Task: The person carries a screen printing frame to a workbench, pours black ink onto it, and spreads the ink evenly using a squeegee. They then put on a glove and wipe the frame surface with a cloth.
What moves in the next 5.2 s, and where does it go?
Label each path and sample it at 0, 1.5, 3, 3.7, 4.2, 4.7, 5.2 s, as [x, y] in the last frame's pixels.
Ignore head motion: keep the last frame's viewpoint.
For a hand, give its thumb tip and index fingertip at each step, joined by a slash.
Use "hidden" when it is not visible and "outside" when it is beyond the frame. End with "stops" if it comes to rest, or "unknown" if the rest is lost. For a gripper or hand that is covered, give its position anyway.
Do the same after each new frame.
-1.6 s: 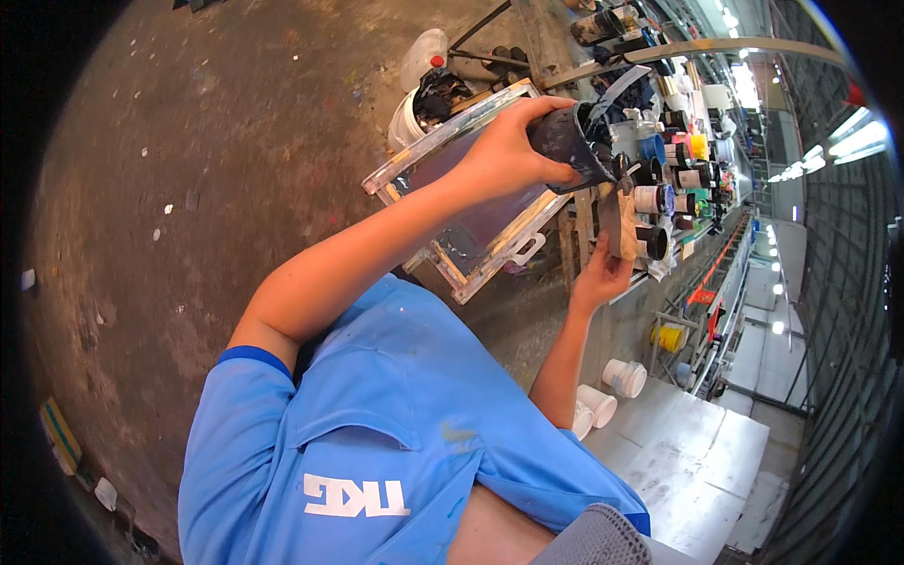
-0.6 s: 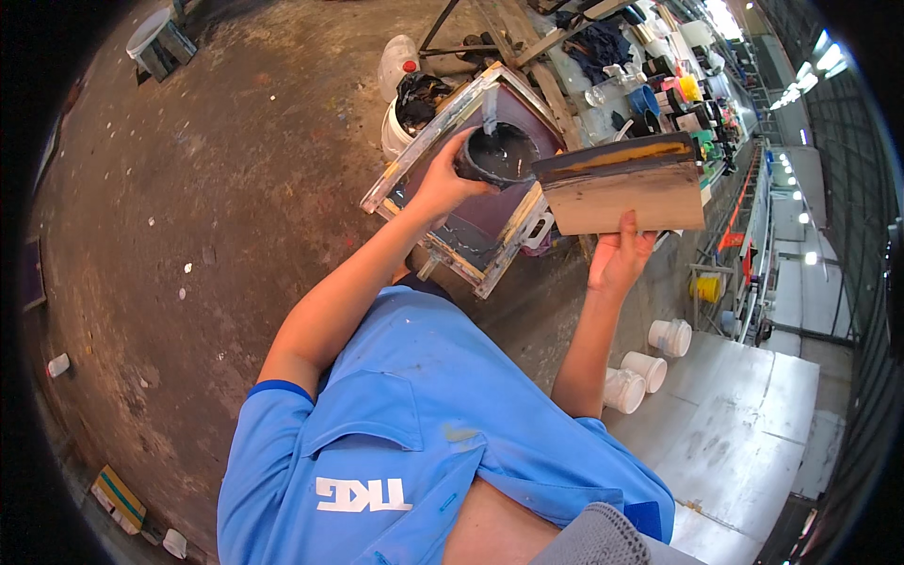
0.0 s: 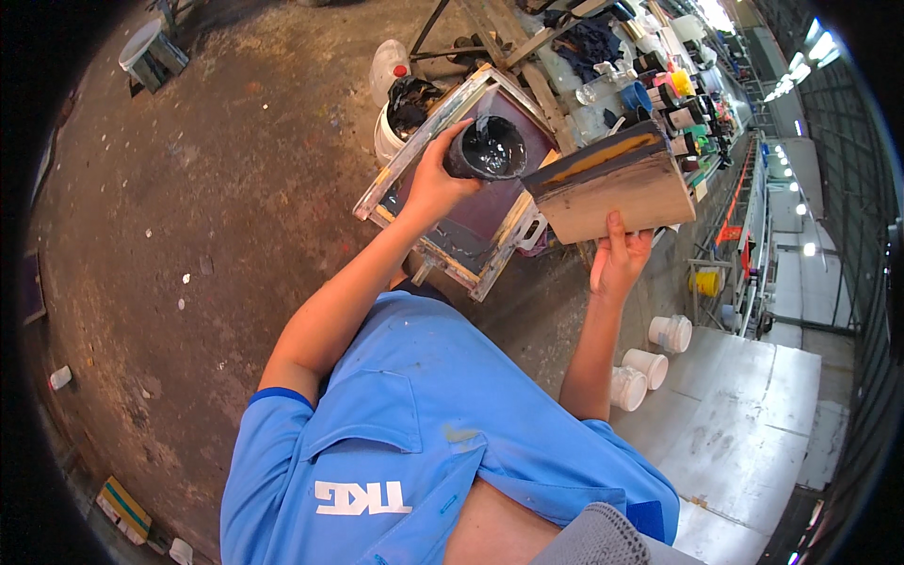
black ink tub with spatula: [486, 150] [519, 140] [423, 139] [393, 134] [409, 140] [397, 151] [372, 163]
wooden squeegee: [610, 185] [637, 189] [529, 190] [507, 217] [496, 228] [478, 215] [408, 226]
left hand: [479, 185]/[472, 121] [521, 181]/[506, 119] [430, 184]/[401, 122] [393, 177]/[364, 123] [407, 183]/[383, 132] [401, 193]/[374, 140] [375, 207]/[347, 156]
right hand: [614, 217]/[636, 197] [618, 210]/[647, 204] [519, 193]/[537, 191] [498, 223]/[510, 221] [485, 232]/[500, 234] [470, 217]/[484, 218] [405, 249]/[412, 222]

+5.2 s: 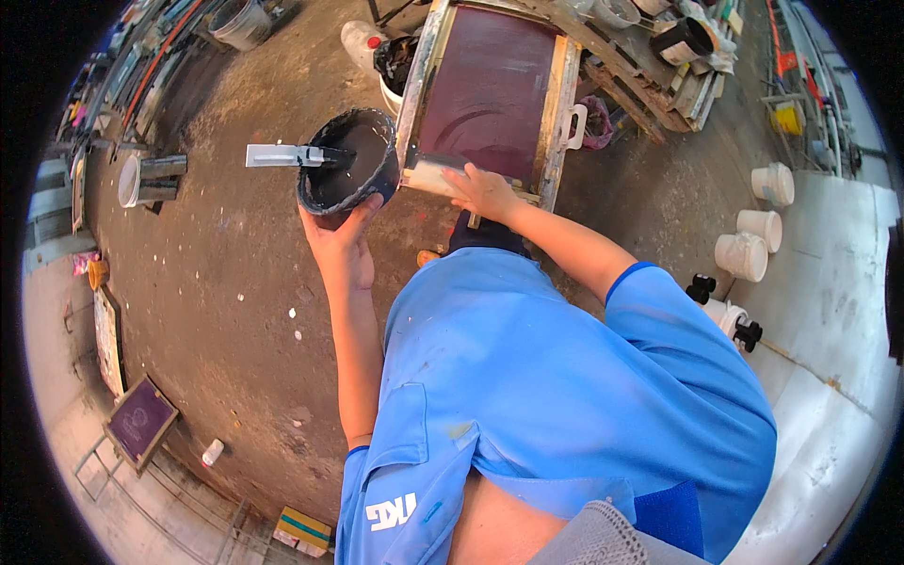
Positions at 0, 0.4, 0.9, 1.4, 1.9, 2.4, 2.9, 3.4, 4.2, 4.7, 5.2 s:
black ink tub with spatula: [349, 165] [341, 163] [339, 164] [345, 167] [357, 166] [382, 182] [393, 196] [434, 158] [479, 53] [432, 37] [387, 41]
wooden squeegee: [449, 181] [467, 181] [468, 118] [447, 124] [495, 126] [476, 135] [467, 146] [487, 88] [598, 37] [572, 21] [560, 18]
left hand: [374, 202]/[325, 172] [374, 195]/[318, 169] [371, 196]/[315, 173] [376, 196]/[321, 172] [379, 197]/[332, 168] [398, 207]/[365, 183] [411, 217]/[375, 197] [441, 182]/[415, 148] [506, 71]/[458, 28] [457, 58]/[402, 16] [421, 68]/[355, 21]
right hand: [458, 203]/[451, 175] [483, 205]/[466, 183] [475, 120]/[455, 117] [457, 125]/[434, 128] [504, 129]/[484, 131] [472, 133]/[467, 117] [463, 142]/[457, 136] [506, 79]/[497, 64] [603, 73]/[632, 41] [582, 50]/[591, 27] [574, 47]/[578, 27]

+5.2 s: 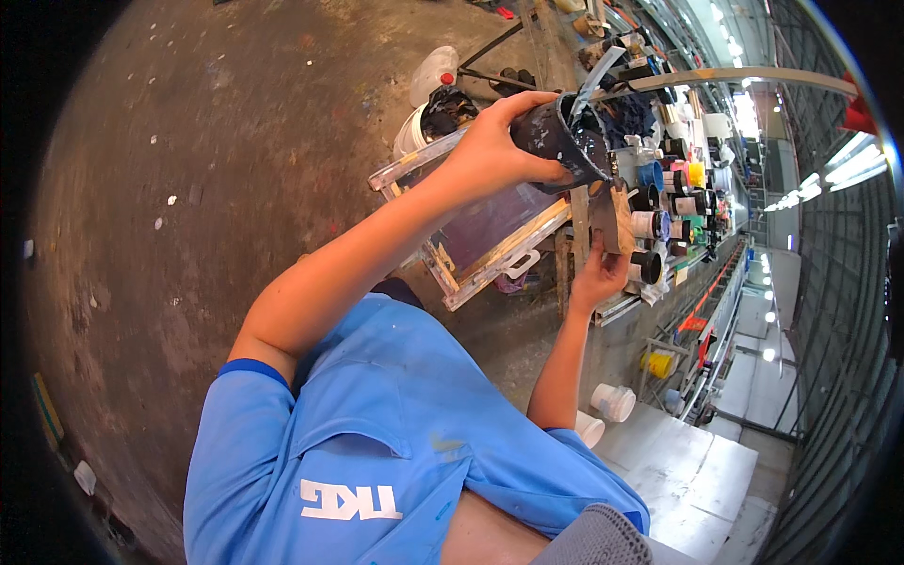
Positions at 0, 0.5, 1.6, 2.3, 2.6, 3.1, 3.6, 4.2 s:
black ink tub with spatula: [562, 143] [503, 150] [542, 146] [574, 114] [545, 146] [577, 159] [565, 146] [494, 153]
wooden squeegee: [610, 215] [623, 215] [602, 215] [605, 214] [633, 233] [603, 231] [599, 224] [597, 242]
left hand: [560, 179]/[562, 109] [498, 187]/[492, 119] [526, 184]/[540, 119] [563, 157]/[559, 80] [541, 181]/[530, 115] [568, 192]/[575, 127] [557, 189]/[547, 111] [487, 186]/[481, 127]
right hand: [599, 236]/[613, 228] [622, 241]/[644, 235] [595, 245]/[620, 232] [596, 241]/[624, 234] [609, 244]/[646, 246] [584, 239]/[616, 245] [592, 233]/[615, 231] [599, 244]/[586, 227]

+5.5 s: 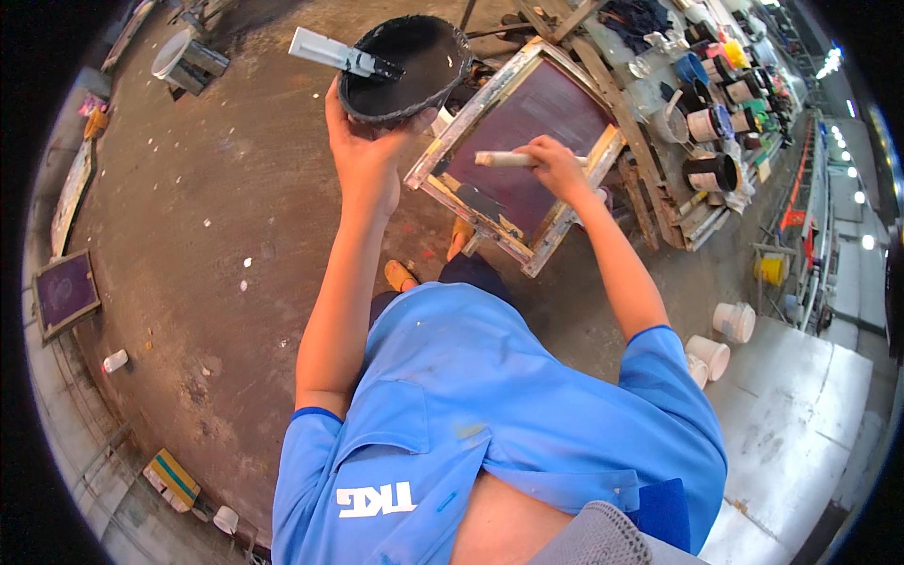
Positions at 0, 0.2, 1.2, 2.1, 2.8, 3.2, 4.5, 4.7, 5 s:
black ink tub with spatula: [404, 72] [366, 88] [398, 94] [409, 147] [459, 198] [557, 118] [539, 43] [528, 44] [523, 41]
wooden squeegee: [525, 160] [502, 160] [514, 183] [494, 200] [530, 162] [655, 112] [667, 100] stops
left hand: [430, 120]/[361, 70] [396, 131]/[329, 89] [417, 137]/[368, 91] [414, 183]/[383, 138] [455, 222]/[444, 183] [563, 146]/[540, 95] [567, 75]/[517, 9] [558, 76]/[504, 9] [548, 94]/[481, 18]
right hand: [535, 166]/[524, 150] [505, 166]/[487, 157] [520, 190]/[500, 189] [489, 199]/[495, 189] [547, 159]/[537, 148] [647, 143]/[671, 124] [660, 125]/[674, 105] [658, 127]/[670, 105] [662, 128]/[675, 116]

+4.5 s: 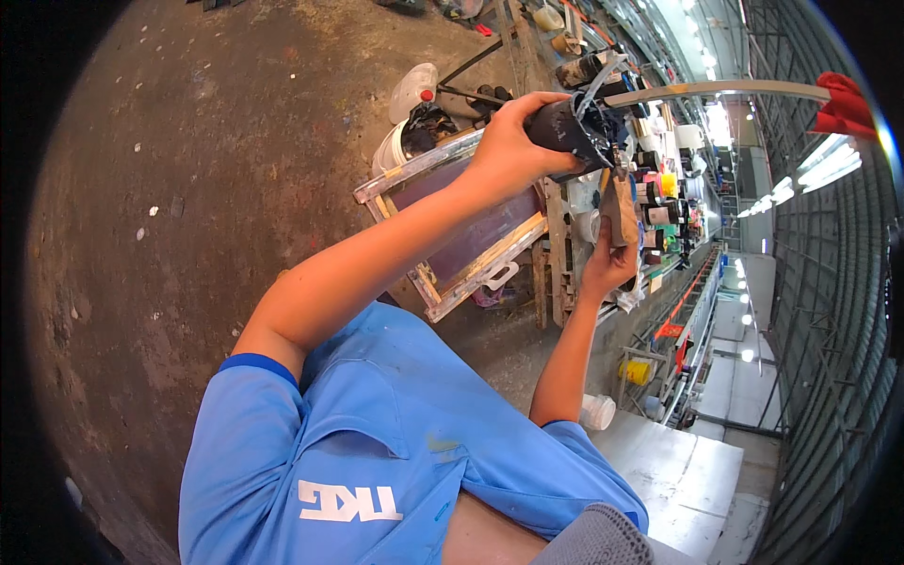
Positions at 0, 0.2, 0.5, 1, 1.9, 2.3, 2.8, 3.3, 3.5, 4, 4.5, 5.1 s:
black ink tub with spatula: [572, 136] [564, 132] [556, 127] [514, 179] [543, 155] [574, 123] [531, 175] [558, 165] [545, 144] [456, 126] [423, 117] [421, 124]
wooden squeegee: [619, 208] [615, 209] [612, 208] [613, 218] [585, 218] [573, 218] [619, 229] [588, 230] [574, 223] [499, 183] [444, 202] [423, 191]
left hand: [580, 166]/[569, 105] [573, 164]/[561, 100] [555, 172]/[535, 94] [501, 210]/[499, 150] [532, 188]/[536, 122] [563, 161]/[559, 91] [532, 203]/[524, 146] [554, 193]/[557, 137] [538, 184]/[536, 117] [433, 177]/[425, 102] [404, 168]/[396, 100] [397, 179]/[389, 104]
right hand: [606, 224]/[623, 213] [602, 225]/[619, 212] [604, 227]/[616, 221] [621, 239]/[637, 227] [582, 237]/[597, 226] [574, 235]/[584, 227] [594, 240]/[611, 236] [589, 242]/[607, 225] [574, 237]/[589, 221] [496, 182]/[500, 171] [440, 197]/[441, 190] [417, 199]/[403, 193]

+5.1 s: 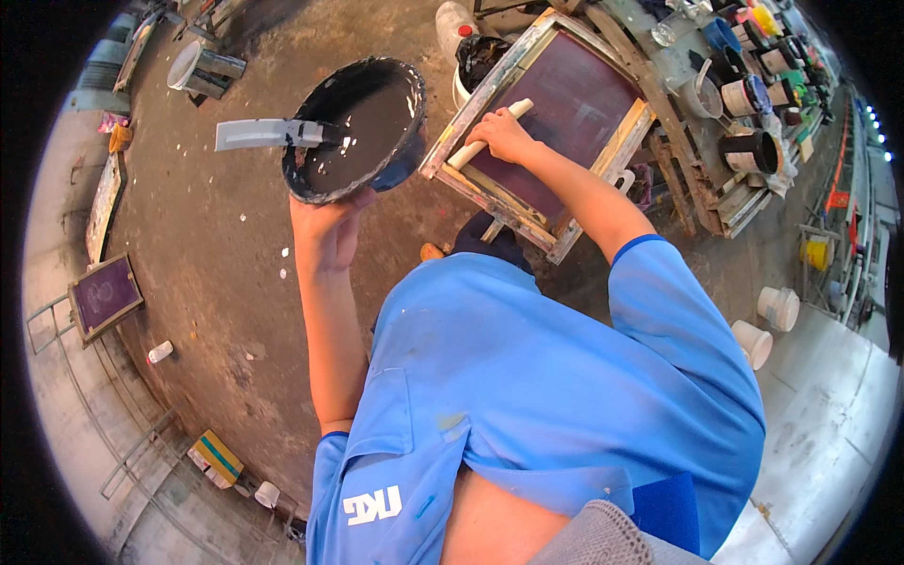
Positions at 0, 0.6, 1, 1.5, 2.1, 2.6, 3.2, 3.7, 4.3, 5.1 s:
black ink tub with spatula: [356, 130] [348, 138] [358, 144] [358, 170] [480, 141] [510, 77] [463, 69] [513, 109] [505, 92] [535, 92]
wooden squeegee: [490, 134] [564, 191] [588, 205] [556, 185] [597, 96] [630, 134] [678, 107] [675, 109] [662, 173] [622, 169]
left hand: [362, 202]/[318, 136] [353, 205]/[308, 146] [364, 215]/[321, 152] [364, 234]/[326, 178] [484, 177]/[460, 120] [525, 120]/[488, 55] [477, 118]/[430, 62] [519, 146]/[488, 86] [517, 137]/[476, 74] [531, 147]/[486, 71]
right hand: [489, 144]/[471, 146] [572, 201]/[552, 203] [589, 220]/[575, 219] [559, 181]/[556, 184] [611, 126]/[613, 94] [639, 162]/[624, 128] [671, 136]/[687, 118] [696, 132]/[712, 113] [662, 164]/[637, 141] [649, 160]/[630, 147]

